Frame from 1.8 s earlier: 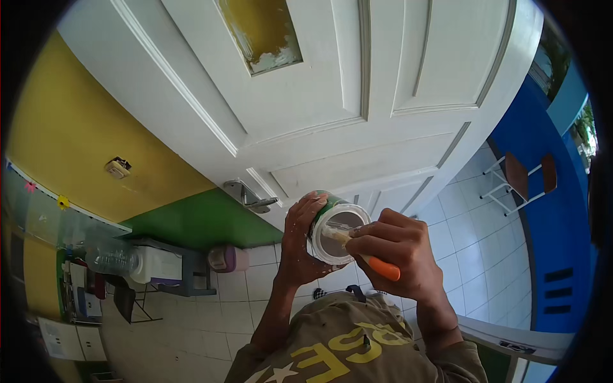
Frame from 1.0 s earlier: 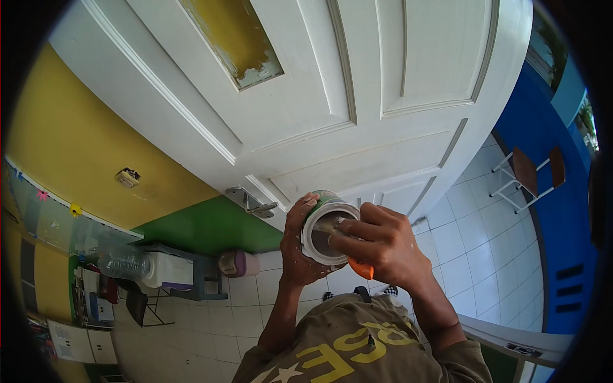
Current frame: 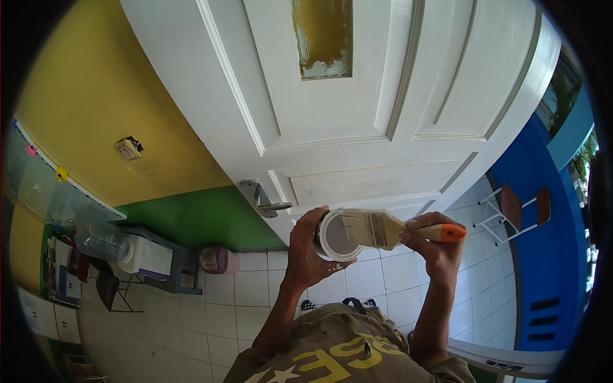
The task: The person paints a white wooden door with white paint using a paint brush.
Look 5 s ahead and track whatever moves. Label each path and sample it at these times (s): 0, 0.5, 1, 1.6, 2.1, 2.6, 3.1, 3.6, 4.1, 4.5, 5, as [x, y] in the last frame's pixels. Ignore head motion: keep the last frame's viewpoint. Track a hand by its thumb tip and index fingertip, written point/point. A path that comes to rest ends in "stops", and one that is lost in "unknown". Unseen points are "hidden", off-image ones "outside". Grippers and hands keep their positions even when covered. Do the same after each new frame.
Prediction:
small open paint can: [339, 235] [321, 222] [295, 199] [293, 234] [289, 243] [303, 247] [314, 249] [313, 250] [314, 253] stops
paint brush with orange-tipped handle: [400, 231] [381, 212] [366, 184] outside outside [346, 142] [337, 100] [348, 78] [358, 143] [371, 152] [364, 145]
left hand: [353, 261]/[327, 209] [338, 252]/[305, 202] [318, 236]/[290, 180] [304, 268]/[287, 211] [300, 273]/[284, 224] [316, 277]/[293, 228] [333, 278]/[306, 231] [331, 278]/[301, 233] [330, 280]/[303, 236] [327, 285]/[302, 241] [325, 283]/[302, 239]
right hand: [401, 237]/[408, 228] [400, 212]/[405, 204] [384, 186]/[386, 177] outside outside [345, 146]/[352, 143] [342, 113]/[350, 109] [351, 96]/[363, 89] [357, 154]/[366, 150] [369, 163]/[380, 164] [368, 163]/[381, 162]

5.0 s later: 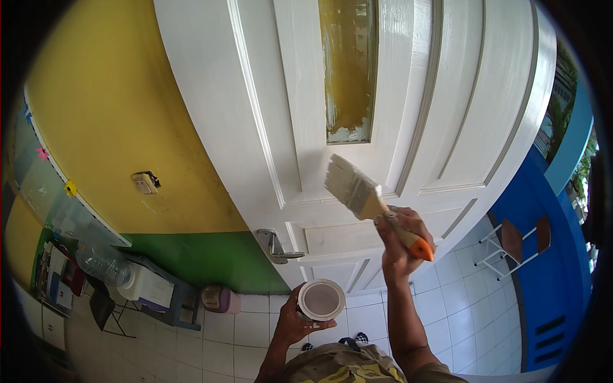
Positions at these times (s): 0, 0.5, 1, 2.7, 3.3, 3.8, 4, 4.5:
paint brush with orange-tipped handle: [376, 204] [377, 192] [406, 193] [393, 221] [354, 232] [328, 57] [330, 156] outside
left hand: [334, 326]/[313, 286] [340, 326]/[320, 283] [339, 325]/[317, 284] [331, 326]/[312, 287] [327, 326]/[307, 287] [328, 327]/[311, 287] [327, 325]/[310, 286] [321, 318]/[308, 283]
right hand: [380, 219]/[391, 218] [378, 202]/[390, 200] [406, 203]/[416, 201] [388, 228]/[395, 231] [357, 234]/[360, 234] [328, 71]/[326, 56] [341, 152]/[335, 145] outside

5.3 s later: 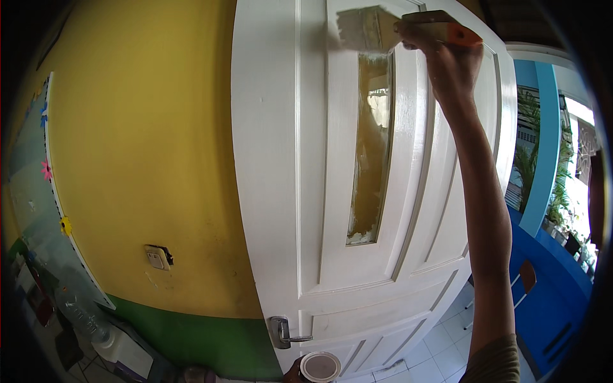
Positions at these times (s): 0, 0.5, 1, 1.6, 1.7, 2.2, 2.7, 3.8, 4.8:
small open paint can: [320, 367] [326, 370] [328, 364] [323, 365] [322, 365] [327, 364] [331, 363] [345, 363] [347, 373]
paint brush with orange-tipped handle: [400, 32] [395, 184] [395, 147] [381, 6] outside [372, 16] [406, 9] [432, 152] [425, 221]
left hand: [320, 381]/[307, 359] outside/[316, 358] [343, 382]/[322, 352] [337, 382]/[316, 353] [335, 382]/[316, 354] unknown
right hand: [406, 37]/[406, 27] [398, 180]/[400, 173] [397, 151]/[401, 144] [395, 1]/[396, 0] outside [378, 2]/[379, 1] outside [437, 153]/[435, 148] [422, 227]/[427, 223]

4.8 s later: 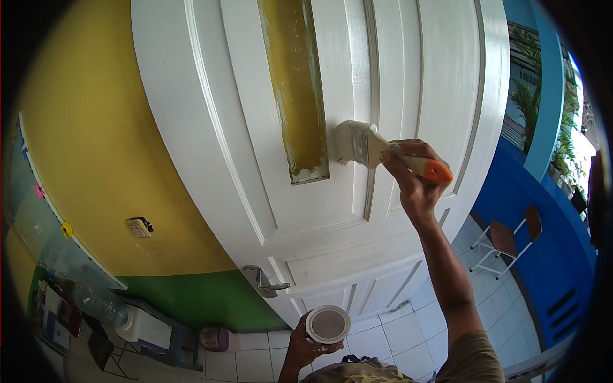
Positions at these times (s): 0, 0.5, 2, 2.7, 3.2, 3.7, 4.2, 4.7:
small open paint can: [328, 325] [322, 327] [280, 346] [250, 349] [286, 346] [372, 317] [412, 310] [418, 307]
paint brush with orange-tipped handle: [388, 153] [384, 192] [347, 248] [351, 255] [396, 257] [418, 298] [443, 302] [433, 307]
left hand: [340, 346]/[319, 313] [335, 346]/[314, 315] [293, 366]/[277, 336] [262, 363]/[242, 340] [303, 357]/[281, 336] [391, 329]/[358, 309] [424, 330]/[404, 297] [426, 321]/[412, 290]
right hand: [385, 159]/[391, 155] [381, 197]/[387, 194] [341, 252]/[347, 253] [348, 262]/[350, 262] [395, 261]/[400, 261] [423, 298]/[427, 293] [440, 306]/[441, 303] [434, 307]/[430, 305]

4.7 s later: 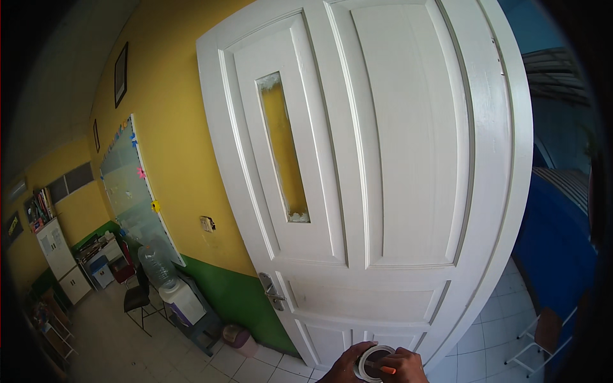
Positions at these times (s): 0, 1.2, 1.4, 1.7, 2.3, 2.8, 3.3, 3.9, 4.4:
small open paint can: [374, 364] [387, 380] [389, 382] [389, 379] [386, 377] [388, 378] [389, 374] [390, 362] [389, 356]
paint brush with orange-tipped handle: [380, 368] outside [417, 382] [427, 377] [427, 379] outside [431, 372] [435, 365] [430, 361]
left hand: [377, 382]/[374, 345] outside/[390, 361] outside/[390, 363] outside/[390, 360] outside/[385, 359] outside/[387, 362] outside/[389, 357] outside/[388, 346] [390, 378]/[386, 340]
right hand: [380, 368]/[378, 365] outside outside/[416, 381] [425, 379]/[431, 372] [428, 381]/[433, 374] outside [433, 373]/[437, 367] [444, 364]/[446, 359] [440, 361]/[442, 355]

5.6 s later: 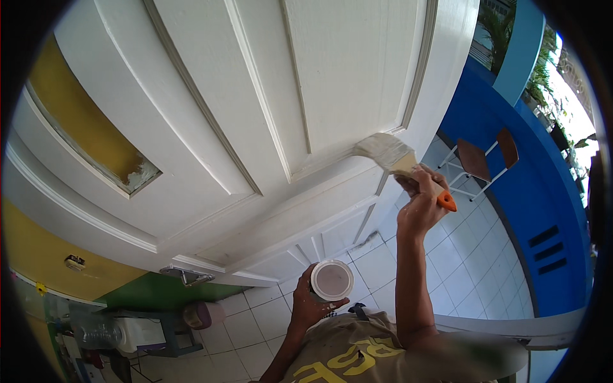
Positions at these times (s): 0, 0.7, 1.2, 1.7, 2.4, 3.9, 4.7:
small open paint can: [331, 281] [336, 281] [368, 272] [380, 265] [378, 262] [387, 240] [387, 244]
paint brush with orange-tipped handle: [407, 169] [428, 161] [430, 156] [455, 72] [455, 51] hidden hidden
left hand: [348, 302]/[319, 266] [353, 300]/[325, 267] [386, 288]/[353, 259] [398, 279]/[363, 253] [399, 276]/[364, 249] [407, 258]/[371, 227] [398, 261]/[366, 232]
right hand: [418, 173]/[416, 172] [435, 163]/[436, 161] [435, 161]/[435, 160] [452, 72]/[455, 73] [455, 53]/[456, 50] unknown

